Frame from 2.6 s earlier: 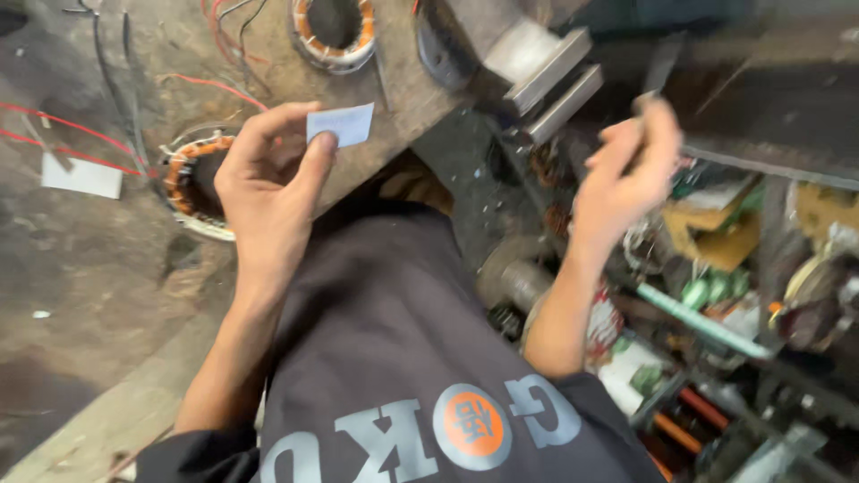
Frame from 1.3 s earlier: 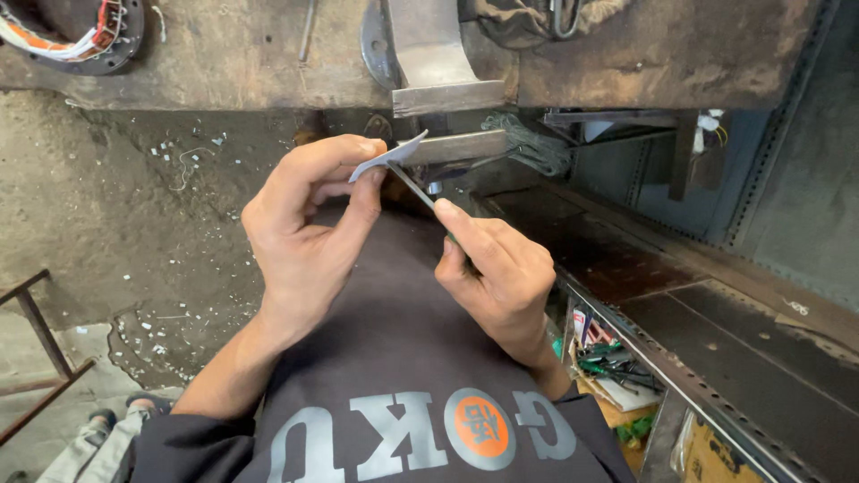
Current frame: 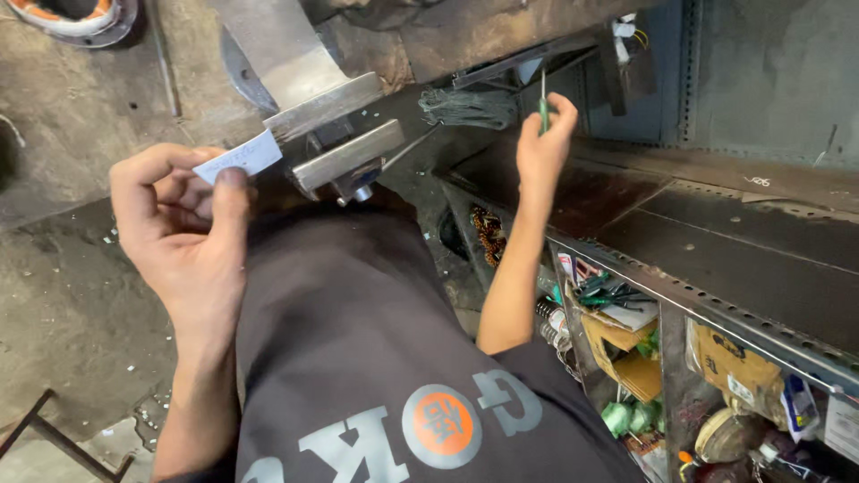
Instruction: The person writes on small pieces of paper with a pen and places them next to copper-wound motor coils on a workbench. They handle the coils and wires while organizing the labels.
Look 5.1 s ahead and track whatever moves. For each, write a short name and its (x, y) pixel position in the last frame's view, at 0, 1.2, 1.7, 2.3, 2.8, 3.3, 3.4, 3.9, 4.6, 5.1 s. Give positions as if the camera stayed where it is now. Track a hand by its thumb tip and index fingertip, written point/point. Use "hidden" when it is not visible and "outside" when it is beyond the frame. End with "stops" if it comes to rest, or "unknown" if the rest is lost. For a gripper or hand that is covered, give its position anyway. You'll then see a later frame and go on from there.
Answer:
small white paper label: (238, 158) outside outside outside outside outside outside outside outside outside
left hand: (230, 176)/(188, 165) outside outside outside outside outside outside outside outside outside
right hand: (537, 112)/(557, 92) outside outside outside outside outside outside outside outside outside

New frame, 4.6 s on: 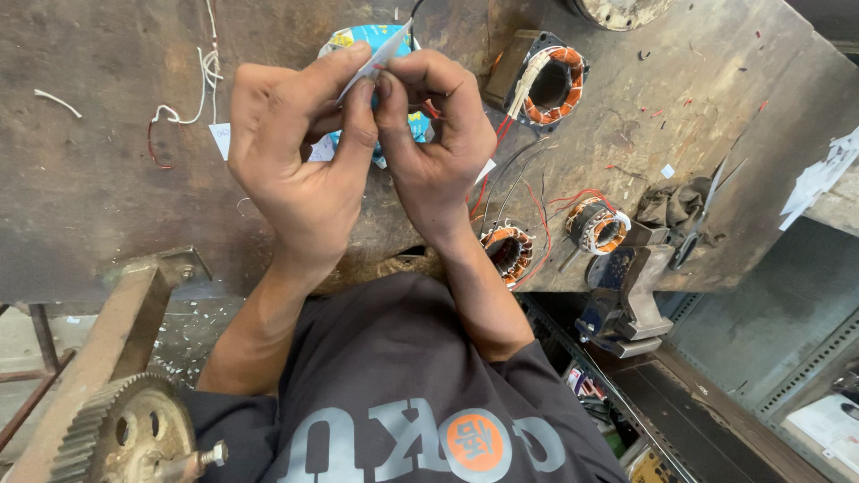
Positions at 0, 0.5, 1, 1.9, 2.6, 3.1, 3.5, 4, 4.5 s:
small white paper label: (376, 62) (416, 84) (426, 79) hidden (427, 77) (422, 92) (429, 77) (426, 82) (429, 65)
red and black lead wires of blue-wrapped motor: (424, 103) (450, 104) (463, 99) (494, 106) (472, 119) (472, 116) (470, 120) (463, 128) (461, 110)
left hand: (372, 89)/(355, 53) (386, 121)/(385, 101) (383, 111)/(407, 81) (461, 129)/(469, 104) (441, 157)/(460, 143) (443, 151)/(447, 129) (449, 148)/(446, 139) (448, 153)/(450, 135) (458, 153)/(476, 124)
right hand: (383, 87)/(403, 67) (406, 98)/(441, 69) (438, 107)/(465, 46) (519, 112)/(524, 91) (484, 140)/(484, 119) (474, 132)/(506, 107) (487, 141)/(490, 128) (471, 156)/(474, 141) (481, 145)/(482, 130)

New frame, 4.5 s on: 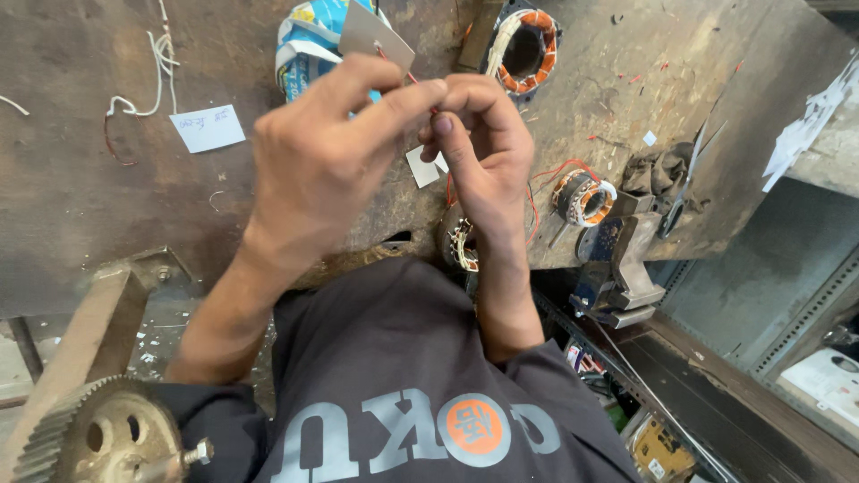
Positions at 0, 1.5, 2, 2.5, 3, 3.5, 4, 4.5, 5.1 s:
small white paper label: (376, 38) (382, 15) (393, 15) (385, 11) outside (392, 1) outside outside hidden
red and black lead wires of blue-wrapped motor: (413, 81) (446, 21) (445, 39) (445, 34) (459, 39) (458, 44) (456, 39) (467, 42) (455, 35)
left hand: (415, 124)/(427, 89) (452, 64)/(452, 43) (446, 68)/(449, 44) (448, 78)/(471, 42) (436, 70)/(453, 55) (440, 76)/(453, 57) (431, 73)/(448, 56) (442, 75)/(460, 62) (438, 63)/(455, 49)
right hand: (440, 119)/(440, 105) (476, 67)/(456, 51) (464, 75)/(463, 58) (462, 74)/(462, 62) (486, 72)/(458, 101) (469, 73)/(489, 56) (467, 80)/(480, 68) (475, 102)/(485, 86) (474, 85)/(489, 59)

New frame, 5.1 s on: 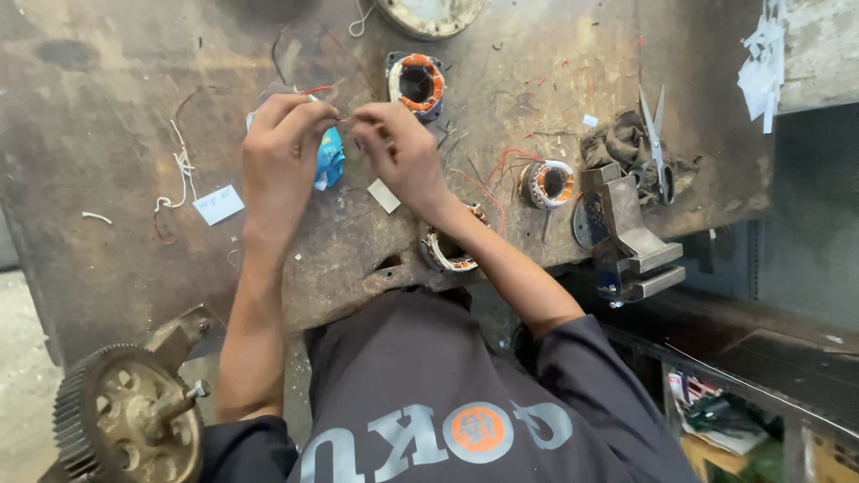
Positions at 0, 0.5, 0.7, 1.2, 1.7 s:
round copper-wound stator with red and black leads: (454, 240) (454, 240) (454, 240) (467, 248) (478, 238)
left hand: (325, 124)/(327, 111) (306, 160)/(312, 127) (341, 220)/(338, 204) (466, 231)/(456, 223) (506, 201)/(516, 188)
right hand: (360, 129)/(364, 110) (396, 154)/(375, 175) (519, 232)/(509, 227) (504, 230)/(495, 226) (495, 201)/(484, 187)

